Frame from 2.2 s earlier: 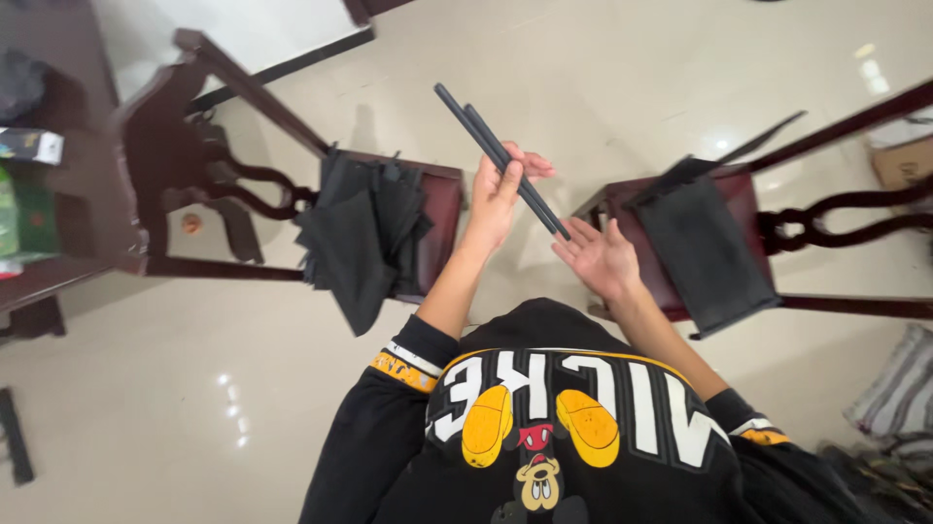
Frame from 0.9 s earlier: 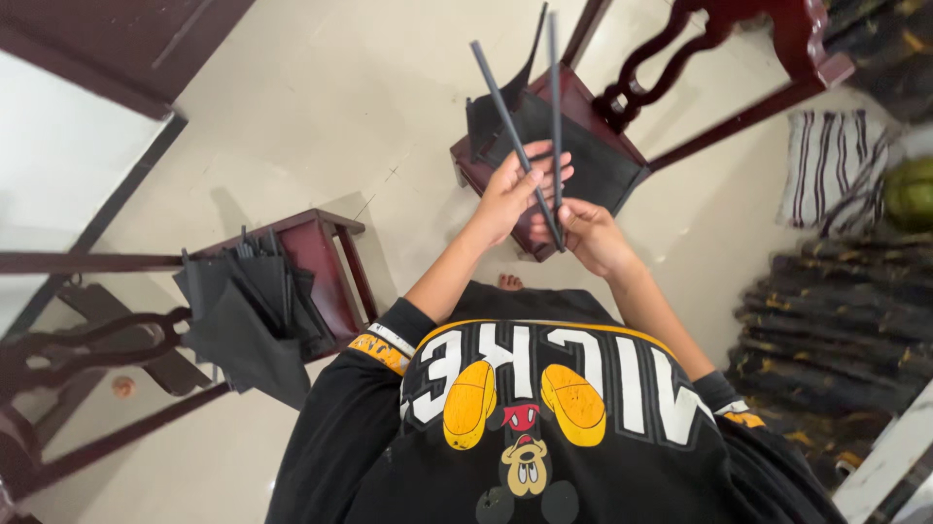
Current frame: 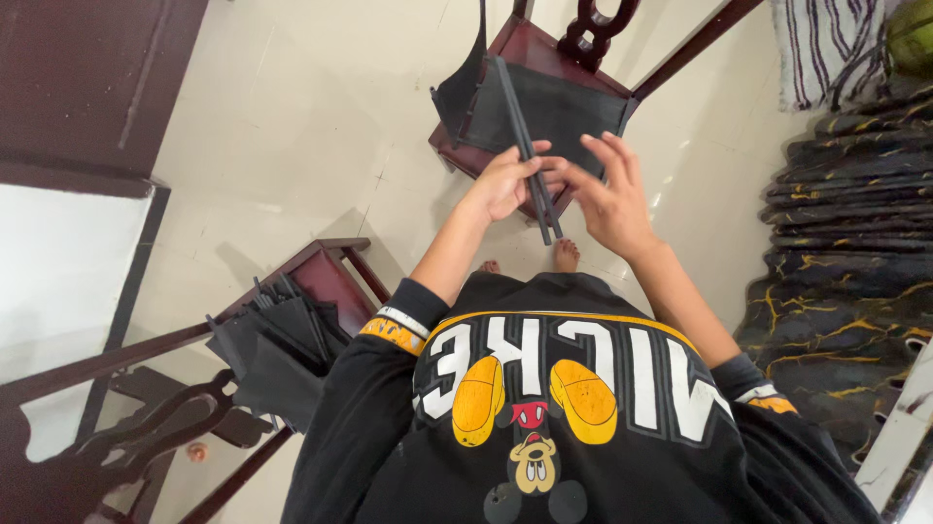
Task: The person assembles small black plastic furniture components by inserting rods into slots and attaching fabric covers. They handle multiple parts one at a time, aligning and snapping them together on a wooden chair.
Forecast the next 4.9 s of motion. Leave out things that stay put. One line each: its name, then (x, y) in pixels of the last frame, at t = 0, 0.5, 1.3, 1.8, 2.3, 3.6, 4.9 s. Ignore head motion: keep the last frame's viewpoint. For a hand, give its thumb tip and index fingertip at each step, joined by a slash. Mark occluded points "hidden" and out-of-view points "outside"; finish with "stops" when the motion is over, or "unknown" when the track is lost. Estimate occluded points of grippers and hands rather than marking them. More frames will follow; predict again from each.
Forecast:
black rod: (520, 154) (640, 129) (636, 149) (598, 163) (532, 188) (488, 182) (487, 130)
black rod: (531, 148) (659, 112) (669, 105) (608, 143) (485, 205) (412, 181) (384, 139)
black fabric rack frame: (539, 111) (539, 111) (506, 77) (450, 92) (335, 134) (308, 189) (349, 173)
left hand: (533, 157)/(545, 145) (559, 178)/(563, 173) (551, 183)/(548, 191) (483, 203)/(481, 212) (407, 199)/(412, 215) (378, 174)/(396, 175) (391, 164)/(383, 168)
right hand: (577, 196)/(563, 171) (650, 133)/(647, 130) (646, 139)/(637, 136) (570, 170)/(576, 161) (480, 218)/(476, 196) (422, 181)/(425, 171) (399, 133)/(406, 129)

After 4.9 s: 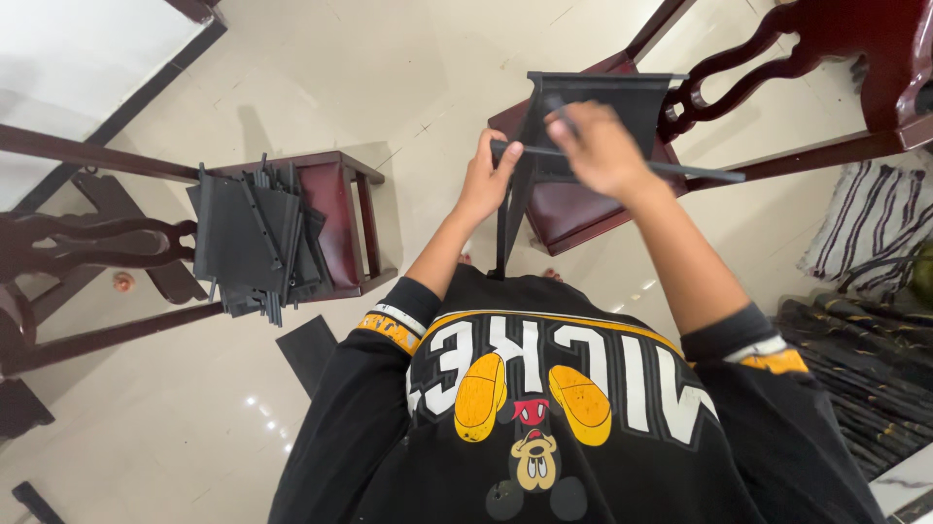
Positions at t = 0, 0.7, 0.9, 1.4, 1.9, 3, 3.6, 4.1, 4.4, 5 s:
black rod: (627, 163) (616, 126) (608, 134) (615, 142) (599, 119) (585, 119) (582, 113) (589, 93) (594, 87) (611, 76)
black rod: (564, 119) (632, 181) (589, 172) (585, 190) (566, 190) stops
black fabric rack frame: (569, 134) (571, 136) (558, 180) (561, 175) (545, 176) (526, 171) (524, 173) (539, 168) (540, 168) (550, 164)
left hand: (516, 144)/(503, 143) (507, 111)/(498, 118) (510, 120)/(501, 129) (518, 127)/(507, 133) (507, 108)/(496, 115) (477, 105)/(479, 112) (482, 100)/(480, 109) (485, 88)/(482, 99) (491, 79)/(486, 92) (509, 65)/(506, 79)
right hand: (555, 121)/(559, 121) (661, 162)/(649, 173) (633, 153)/(622, 166) (623, 174)/(617, 191) (634, 227)/(630, 228) (522, 109)/(524, 122) (528, 109)/(523, 115) (584, 102)/(582, 81) (593, 111)/(600, 73) (577, 93)/(583, 69)

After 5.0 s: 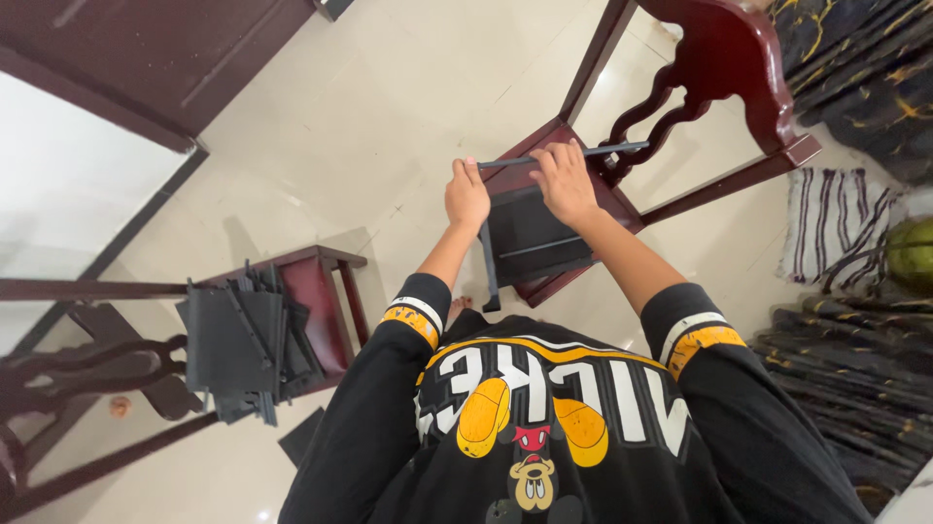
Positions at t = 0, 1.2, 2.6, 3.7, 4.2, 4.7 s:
black rod: (561, 156) (565, 167) (554, 170) (459, 150) (441, 140) (439, 149)
black rod: (545, 246) (545, 246) (545, 246) (698, 244) (731, 263) (740, 261)
black fabric rack frame: (522, 236) (520, 241) (532, 238) (541, 228) (566, 268) (583, 279)
left hand: (471, 158)/(470, 168) (473, 171)/(473, 179) (467, 180)/(467, 191) (399, 175)/(418, 183) (414, 191)/(427, 208) (428, 195)/(439, 213)
right hand: (534, 174)/(534, 154) (513, 176)/(509, 169) (599, 251)/(596, 245) (677, 240)/(710, 233) (704, 246)/(720, 247) (707, 241)/(707, 242)

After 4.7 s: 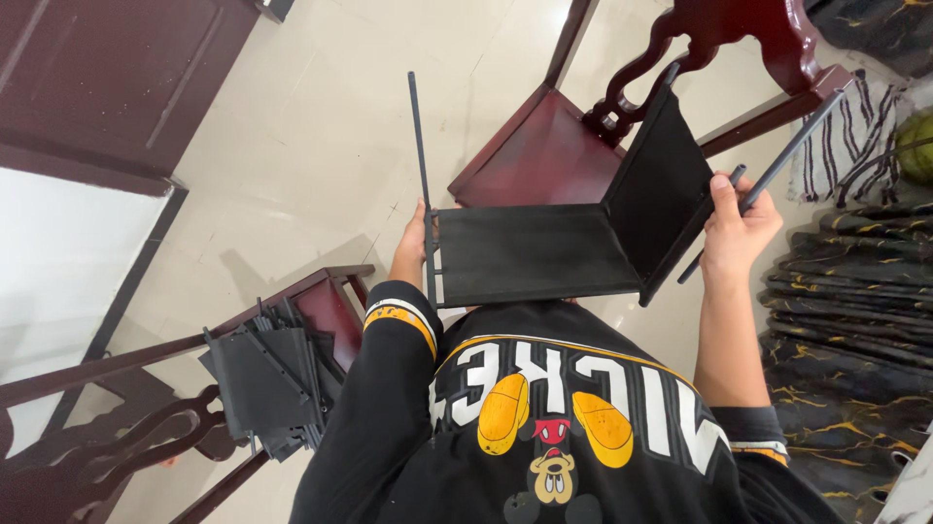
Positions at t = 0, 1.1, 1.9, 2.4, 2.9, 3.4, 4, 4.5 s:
black rod: (420, 143) (484, 47) (508, 50) (503, 49) (505, 57) (499, 59) stops
black rod: (758, 189) (702, 199) (598, 140) (576, 151) (572, 135) (574, 136) (570, 132) (576, 141)
black fabric rack frame: (598, 240) (556, 209) (550, 220) (550, 219) (547, 223) (553, 222) (555, 229) (561, 232)
left hand: (420, 191)/(436, 207) (418, 152)/(451, 152) (458, 180)/(478, 173) (452, 188)/(473, 183) (454, 197)/(472, 193) (455, 200)/(472, 196) (452, 198)/(471, 194) (447, 186)/(474, 195)
right hand: (719, 176)/(718, 177) (695, 183)/(692, 193) (604, 136)/(586, 142) (572, 151)/(561, 156) (553, 150)/(547, 153) (547, 157)/(570, 119) (518, 178)/(522, 146) (503, 208)/(494, 198)

